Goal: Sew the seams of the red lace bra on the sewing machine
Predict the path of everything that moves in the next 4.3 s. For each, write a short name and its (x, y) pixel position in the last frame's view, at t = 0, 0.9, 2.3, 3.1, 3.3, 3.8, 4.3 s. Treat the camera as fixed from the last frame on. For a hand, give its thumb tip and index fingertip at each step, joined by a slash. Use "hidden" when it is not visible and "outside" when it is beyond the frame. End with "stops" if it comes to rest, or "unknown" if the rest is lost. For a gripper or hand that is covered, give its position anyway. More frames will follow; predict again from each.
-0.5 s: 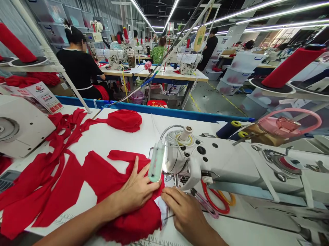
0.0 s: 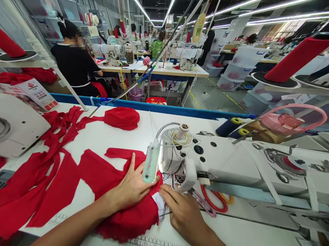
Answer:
red lace bra: (123, 191) (122, 189) (122, 173) (123, 169) (124, 168) (124, 171) (120, 173)
left hand: (152, 183)/(160, 180) (154, 191)/(161, 186) (157, 198)/(160, 187) (155, 185)/(161, 179) (157, 192)/(162, 182) (154, 190)/(164, 184) (155, 175)/(157, 175)
right hand: (177, 206)/(159, 191) (177, 209)/(160, 188) (178, 203)/(161, 183) (179, 201)/(162, 180) (181, 202)/(164, 184) (184, 202)/(168, 194) (181, 201)/(169, 196)

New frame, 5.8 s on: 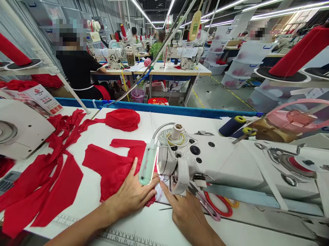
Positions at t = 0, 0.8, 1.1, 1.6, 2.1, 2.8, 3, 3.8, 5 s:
red lace bra: (120, 169) (120, 168) (120, 168) (119, 167) (119, 166) (110, 175) (109, 176) hidden (149, 210)
left hand: (155, 188)/(160, 182) (152, 184)/(151, 190) (152, 184)/(153, 188) (152, 184)/(159, 179) (152, 181)/(159, 175) (138, 187)/(145, 186) (138, 181)/(137, 180) outside (135, 219)/(143, 196)
right hand: (181, 202)/(162, 182) (180, 200)/(162, 181) (182, 203)/(163, 184) (183, 201)/(164, 184) (184, 198)/(164, 180) (182, 199)/(166, 187) (173, 194)/(164, 185) unknown

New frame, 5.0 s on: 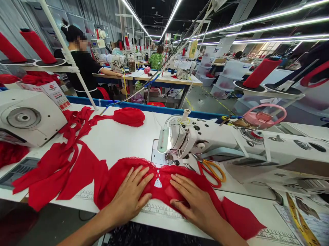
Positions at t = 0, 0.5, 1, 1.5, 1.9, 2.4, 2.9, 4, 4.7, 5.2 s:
left hand: (149, 192)/(154, 174) (150, 195)/(155, 174) (146, 194)/(153, 172) (145, 203)/(154, 171) (146, 203)/(154, 171) (145, 210)/(153, 173) (148, 198)/(154, 175) (150, 185)/(159, 175) stops
right hand: (173, 200)/(169, 180) (175, 208)/(170, 183) (166, 204)/(161, 179) (167, 207)/(162, 177) (167, 206)/(162, 178) (167, 208)/(161, 179) (167, 207)/(162, 176) (162, 196)/(160, 173) (163, 196)/(159, 172) (164, 192)/(156, 175)

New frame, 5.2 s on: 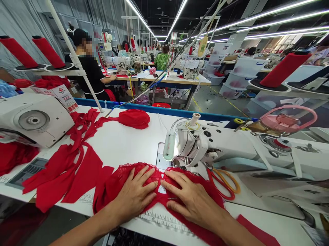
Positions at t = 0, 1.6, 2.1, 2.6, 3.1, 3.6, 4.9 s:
red lace bra: (162, 191) (164, 194) (173, 216) outside (179, 210) (176, 203) (175, 201)
left hand: (153, 192)/(157, 184) (172, 238)/(176, 234) unknown
right hand: (169, 201)/(160, 182) (193, 231)/(185, 213) unknown

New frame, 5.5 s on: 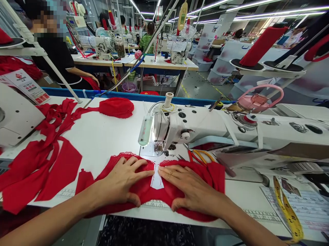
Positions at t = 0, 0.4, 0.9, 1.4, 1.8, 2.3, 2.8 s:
red lace bra: (156, 184) (157, 185) (156, 185) (155, 186) (159, 190) (157, 192) (152, 193)
left hand: (142, 206)/(155, 173) (141, 206)/(155, 173) (141, 206)/(155, 174) (161, 226)/(162, 227) (169, 202)/(167, 203) (164, 203)/(162, 201) (157, 201)/(153, 204)
right hand: (170, 212)/(158, 171) (171, 213)/(158, 171) (169, 212)/(157, 171) (191, 214)/(181, 201) (206, 221)/(191, 210) (193, 244)/(184, 219) (190, 237)/(179, 219)

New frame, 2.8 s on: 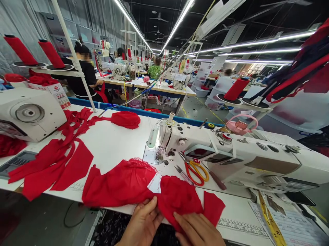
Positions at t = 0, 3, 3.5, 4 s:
left hand: (158, 195)/(154, 200) (155, 196)/(149, 202) (151, 206)/(152, 209) (129, 213)/(134, 220)

